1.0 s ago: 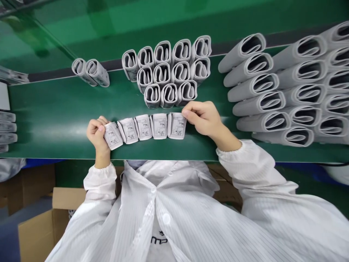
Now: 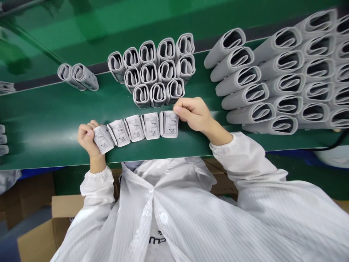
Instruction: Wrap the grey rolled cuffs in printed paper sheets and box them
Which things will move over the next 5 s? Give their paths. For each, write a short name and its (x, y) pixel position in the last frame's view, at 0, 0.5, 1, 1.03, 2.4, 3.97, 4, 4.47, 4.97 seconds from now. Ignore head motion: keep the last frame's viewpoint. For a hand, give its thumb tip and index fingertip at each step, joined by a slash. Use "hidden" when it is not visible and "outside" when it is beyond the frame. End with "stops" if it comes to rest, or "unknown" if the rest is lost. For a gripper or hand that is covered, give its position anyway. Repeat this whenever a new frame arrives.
row of five grey rolled cuffs: (135, 128) (140, 127) (153, 121) (153, 120) (145, 57) (131, 42) (132, 41) (113, 18) (92, 19)
cluster of grey rolled cuffs: (152, 72) (152, 72) (147, 79) (147, 78) (137, 18) (118, 1) (118, 2) outside outside
pair of grey rolled cuffs: (79, 77) (79, 77) (79, 77) (79, 77) hidden (70, 6) (68, 7) outside outside
left hand: (95, 130)/(89, 137) (111, 143)/(102, 140) (164, 151)/(161, 140) (163, 149)/(157, 134) (98, 61)/(77, 39) (119, 64)/(93, 29) (119, 64)/(93, 29) (110, 50)/(74, 4) (137, 102)/(137, 80)
right hand: (172, 109)/(179, 116) (176, 117)/(187, 120) (142, 74)/(146, 48) (144, 73)/(150, 51) (160, 38)/(169, 14) (143, 47)/(154, 1) (142, 45)/outside (139, 37)/outside (176, 105)/(167, 93)

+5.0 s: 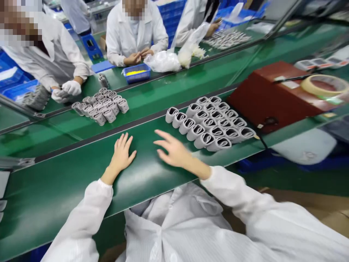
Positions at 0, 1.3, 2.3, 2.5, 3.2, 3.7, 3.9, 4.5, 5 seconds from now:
row of five grey rolled cuffs: hidden (138, 134) (137, 141) (136, 143) (137, 143) (139, 144) stops
row of five grey rolled cuffs: hidden (142, 145) (146, 155) (148, 162) (149, 156) (145, 159) stops
row of five grey rolled cuffs: hidden (130, 162) (145, 178) (152, 176) stops
left hand: (136, 150)/(133, 136) (128, 166)/(121, 151) (143, 173)/(138, 157) (142, 185)/(138, 171) (142, 164)/(140, 160) (112, 144)/(110, 137) (114, 140)/(113, 137) (113, 142)/(111, 135) (119, 143)/(111, 135)
right hand: (161, 146)/(154, 140) (156, 118)/(154, 113) (160, 137)/(156, 131) (158, 144)/(157, 137) (163, 133)/(160, 125) (157, 129)/(153, 119) (155, 130)/(155, 120) (156, 131)/(158, 126) (157, 130)/(161, 125)

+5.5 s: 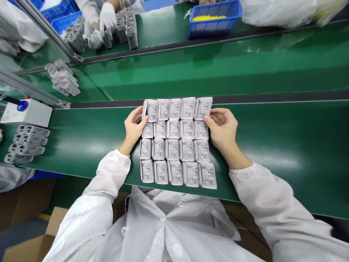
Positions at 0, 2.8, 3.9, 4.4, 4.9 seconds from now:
left hand: (148, 116)/(142, 106) (134, 116)/(137, 111) (143, 116)/(146, 109) (144, 117)/(145, 109) (141, 115)/(141, 107)

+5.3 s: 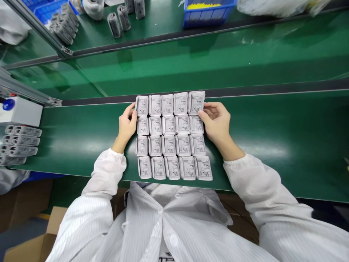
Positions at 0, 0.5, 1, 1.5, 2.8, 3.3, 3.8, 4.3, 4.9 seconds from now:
right hand: (196, 111)/(202, 106) (196, 112)/(204, 106) (198, 111)/(204, 106) (197, 110)/(203, 106) (198, 109)/(204, 105) (199, 109)/(204, 105) (198, 109)/(201, 105) (198, 109)/(199, 104) (195, 110)/(195, 101)

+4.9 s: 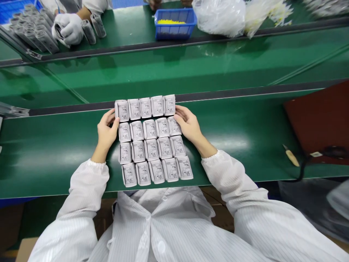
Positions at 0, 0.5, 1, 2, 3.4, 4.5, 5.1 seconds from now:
left hand: (119, 118)/(115, 109) (119, 117)/(115, 109) (119, 118)/(116, 109) (120, 118)/(114, 111) (114, 123)/(120, 127) stops
right hand: (172, 115)/(172, 107) (173, 114)/(171, 107) (172, 117)/(169, 107) (173, 121)/(170, 106) (173, 121)/(177, 120) stops

